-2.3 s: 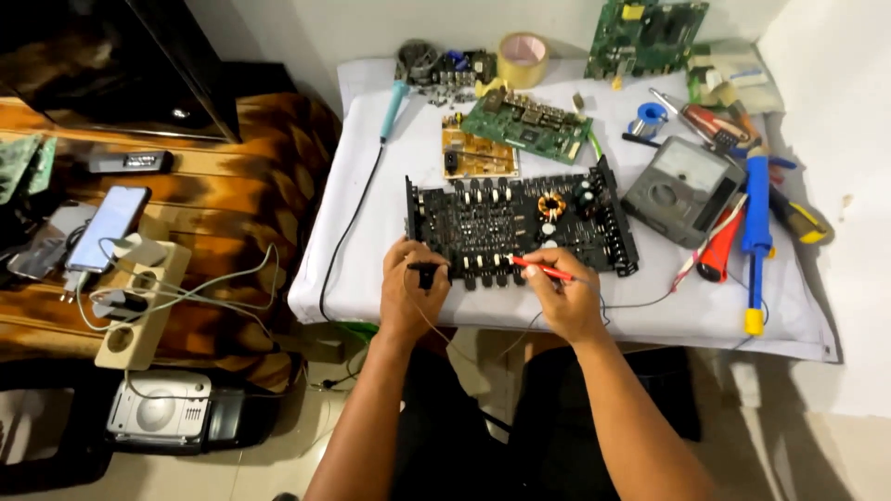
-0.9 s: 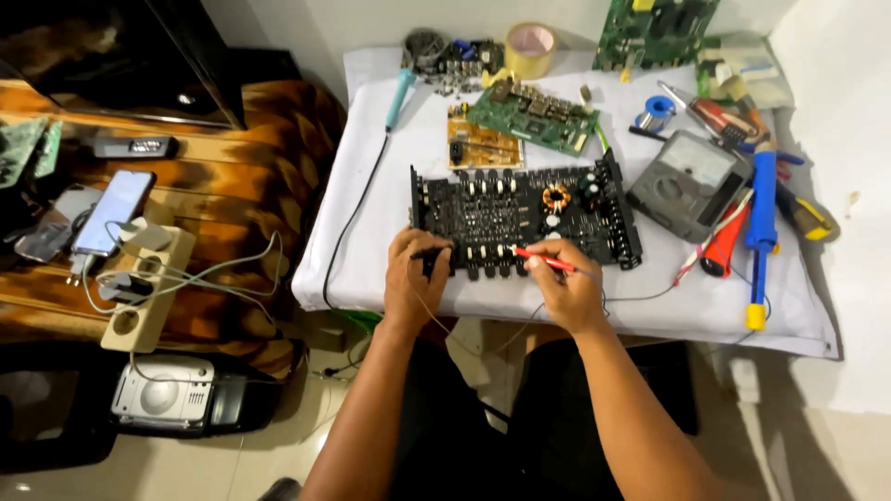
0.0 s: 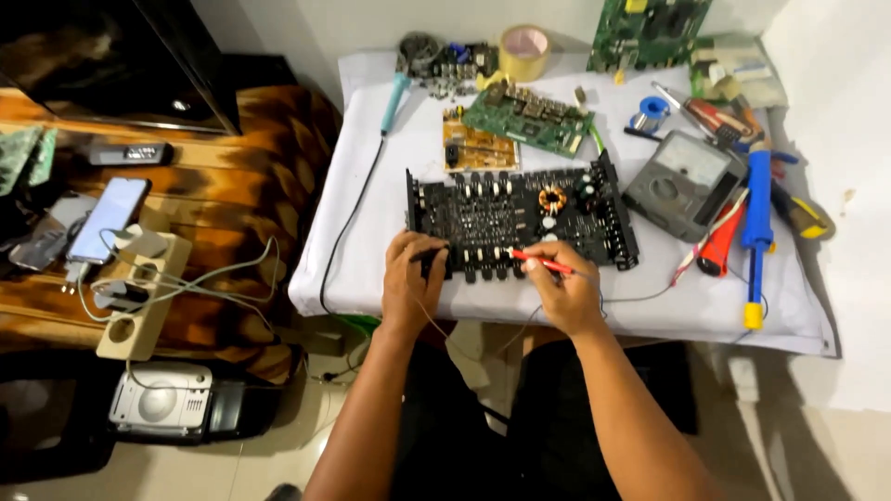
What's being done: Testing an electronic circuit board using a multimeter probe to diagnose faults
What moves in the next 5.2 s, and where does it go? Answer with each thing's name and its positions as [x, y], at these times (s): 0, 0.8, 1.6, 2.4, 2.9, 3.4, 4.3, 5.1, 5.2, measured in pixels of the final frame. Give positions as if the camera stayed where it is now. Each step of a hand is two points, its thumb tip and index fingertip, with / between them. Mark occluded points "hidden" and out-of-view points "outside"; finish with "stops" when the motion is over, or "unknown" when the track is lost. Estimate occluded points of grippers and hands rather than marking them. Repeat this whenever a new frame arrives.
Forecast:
red multimeter probe: [543, 262] [537, 267] [520, 270] [518, 271] [516, 269] [517, 267] [517, 269] [535, 266] [536, 265]
black multimeter probe: [425, 255] [435, 270] [432, 268] [432, 270] [430, 268] [430, 267] [430, 269] [440, 276] [439, 276]
left hand: [446, 251]/[443, 245] [459, 265]/[455, 259] [453, 262]/[453, 256] [454, 268]/[453, 261] [451, 265]/[450, 258] [449, 264]/[451, 256] [450, 265]/[452, 259] [462, 273]/[464, 261] [462, 271]/[462, 260]
right hand: [530, 260]/[526, 253] [520, 269]/[518, 263] [508, 269]/[503, 260] [508, 270]/[501, 264] [505, 267]/[500, 261] [506, 267]/[499, 260] [508, 268]/[501, 261] [524, 264]/[520, 260] [526, 263]/[522, 259]

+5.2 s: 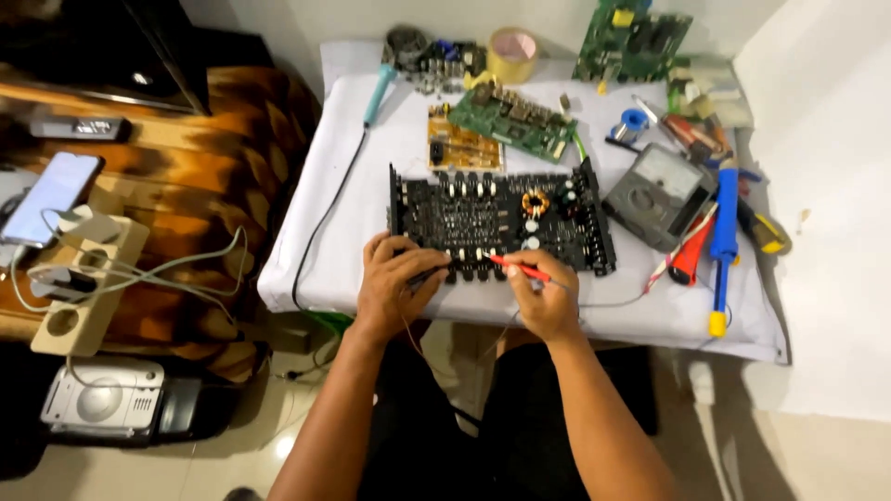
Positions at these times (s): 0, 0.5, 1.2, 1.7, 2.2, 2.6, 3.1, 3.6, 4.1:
red multimeter probe: [521, 269] [517, 270] [531, 270] [530, 269] [531, 268] [523, 274] [496, 282] stops
right hand: [511, 266]/[507, 262] [508, 267]/[503, 262] [522, 265]/[518, 262] [520, 265]/[517, 262] [521, 264]/[517, 261] [512, 270]/[509, 268] [484, 281]/[481, 274] stops

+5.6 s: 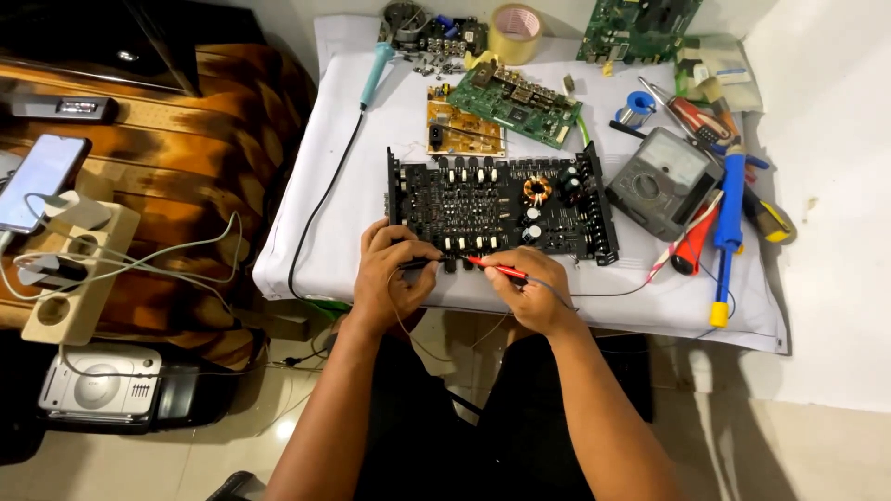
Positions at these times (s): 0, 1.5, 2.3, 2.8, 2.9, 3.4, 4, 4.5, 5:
red multimeter probe: [497, 267] [509, 261] [507, 266] [507, 264] [514, 262] [510, 263] [510, 263] [526, 259] [521, 260]
black multimeter probe: [415, 263] [419, 263] [424, 266] stops
left hand: [435, 260]/[435, 256] [439, 259]/[440, 252] [446, 264]/[447, 258] [446, 264]/[447, 259] [450, 267]/[450, 260] [452, 267]/[453, 261] [451, 268]/[452, 260] [453, 271]/[455, 263] [444, 270]/[450, 261]
right hand: [486, 266]/[484, 262] [497, 263]/[493, 255] [496, 263]/[492, 259] [501, 262]/[496, 258] [506, 262]/[502, 258] [502, 264]/[499, 258] [502, 262]/[498, 257] [520, 258]/[515, 256] [514, 261]/[509, 257]

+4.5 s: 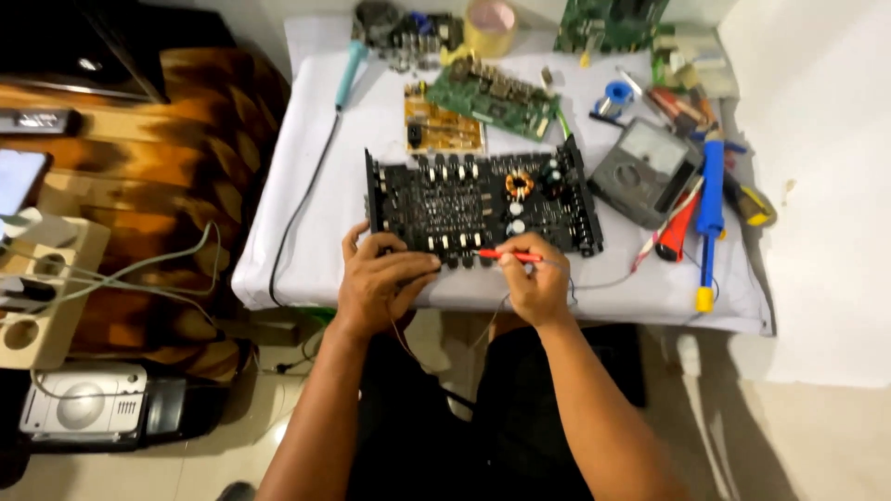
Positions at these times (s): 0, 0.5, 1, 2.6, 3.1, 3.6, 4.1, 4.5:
red multimeter probe: [510, 256] [504, 258] [520, 259] hidden [522, 247] [536, 243] [532, 244] [527, 240]
black multimeter probe: [412, 277] [408, 273] hidden [400, 266] [386, 261] [381, 260] [389, 256] [397, 254]
left hand: [435, 273]/[436, 265] [427, 272]/[432, 263] [420, 272]/[432, 273] [419, 260]/[415, 254] [408, 258]/[408, 248] [405, 252]/[402, 245] [410, 252]/[405, 243] [414, 253]/[410, 241]

